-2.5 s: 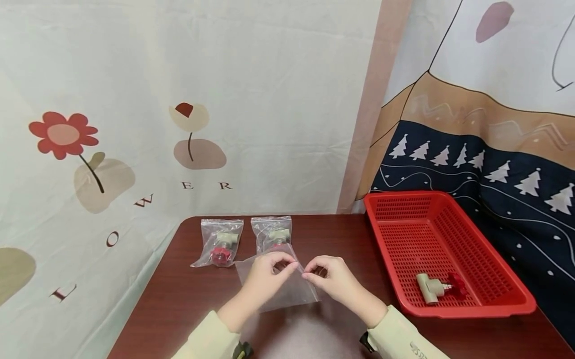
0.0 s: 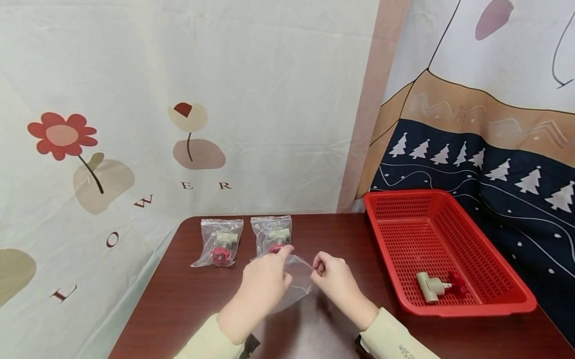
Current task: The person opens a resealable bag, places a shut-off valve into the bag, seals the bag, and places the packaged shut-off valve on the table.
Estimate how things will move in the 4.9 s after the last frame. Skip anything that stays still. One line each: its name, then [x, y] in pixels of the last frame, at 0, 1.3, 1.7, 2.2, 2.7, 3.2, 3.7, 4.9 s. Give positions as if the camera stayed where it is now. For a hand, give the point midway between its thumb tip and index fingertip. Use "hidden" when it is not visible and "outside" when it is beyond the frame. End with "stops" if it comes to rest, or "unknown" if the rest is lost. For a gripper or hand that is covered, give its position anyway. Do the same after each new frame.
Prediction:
clear resealable plastic bag: [287, 283] [279, 292] [280, 294] [281, 292] [282, 293] [285, 286] stops
right hand: [308, 272] [289, 292] [297, 289] [291, 283] [291, 275] [314, 264] [389, 251] [434, 285]

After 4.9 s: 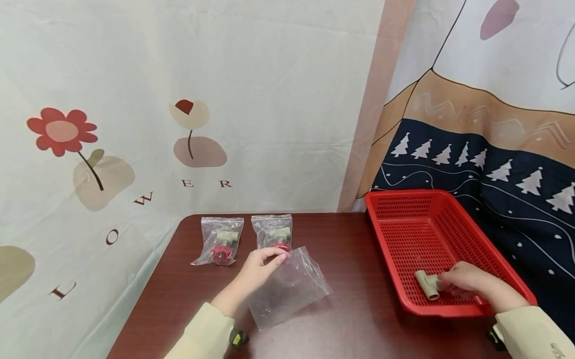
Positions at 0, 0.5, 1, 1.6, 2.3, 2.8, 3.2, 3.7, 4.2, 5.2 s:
beige shut-off valve with red handwheel: [437, 283] [437, 279] [430, 267] [430, 268] [429, 270] [428, 261] [427, 250] [430, 248] [403, 251] [333, 258]
right hand: [435, 285] [435, 283] [431, 265] [425, 270] [420, 272] [421, 259] [426, 247] [429, 246] unknown

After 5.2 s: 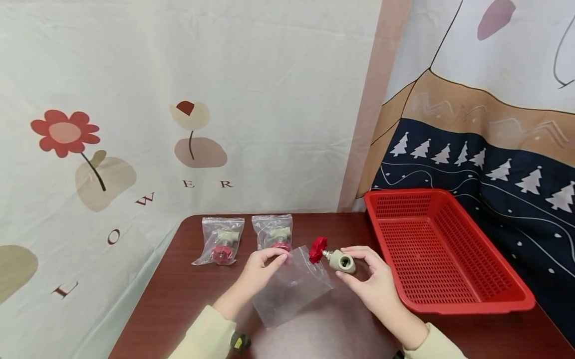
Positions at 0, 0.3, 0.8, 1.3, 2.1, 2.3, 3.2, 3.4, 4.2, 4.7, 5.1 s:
clear resealable plastic bag: [289, 287] [290, 282] [288, 282] [287, 286] [281, 288] [280, 288] [281, 289] [283, 290] [279, 284] [276, 278] [278, 273]
beige shut-off valve with red handwheel: [332, 257] [334, 255] [324, 268] [320, 270] [312, 269] [313, 268] [302, 284] [303, 285] [294, 287] [295, 278] [294, 274]
left hand: [281, 258] [279, 255] [279, 253] [285, 260] [287, 262] [286, 262] [290, 261] [292, 261] [290, 258] [285, 255] [282, 250]
right hand: [333, 266] [332, 266] [322, 276] [319, 268] [311, 266] [313, 264] [303, 271] [302, 272] [295, 278] [299, 274] [303, 276]

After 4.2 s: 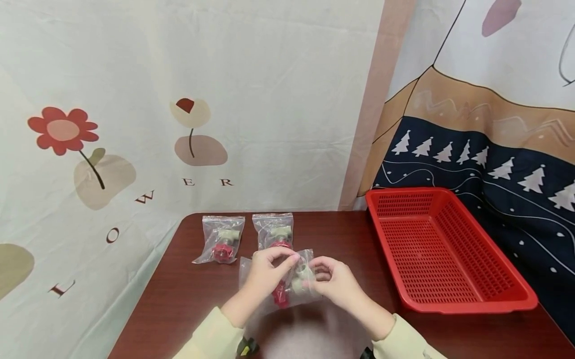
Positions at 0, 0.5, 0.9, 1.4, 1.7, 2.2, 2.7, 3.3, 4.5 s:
clear resealable plastic bag: [280, 283] [277, 278] [279, 273] [283, 270] [288, 272] [293, 273] [295, 276] [291, 283] [289, 279]
beige shut-off valve with red handwheel: [295, 286] [296, 278] [295, 273] [298, 269] [300, 269] [298, 277] [299, 280] [294, 290] [293, 285]
left hand: [291, 257] [286, 254] [283, 249] [280, 247] [276, 245] [271, 241] [276, 246] [289, 253] [289, 253]
right hand: [296, 277] [300, 274] [304, 275] [314, 268] [318, 265] [332, 257] [333, 257] [294, 258] [292, 259]

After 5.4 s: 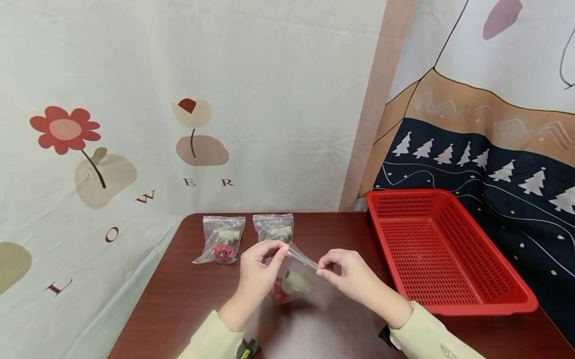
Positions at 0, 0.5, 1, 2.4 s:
clear resealable plastic bag: [287, 278] [289, 275] [271, 259] [287, 273]
beige shut-off valve with red handwheel: [290, 285] [292, 280] [271, 266] [286, 276]
left hand: [280, 249] [277, 246] [248, 228] [272, 240]
right hand: [311, 273] [317, 277] [341, 280] [302, 263]

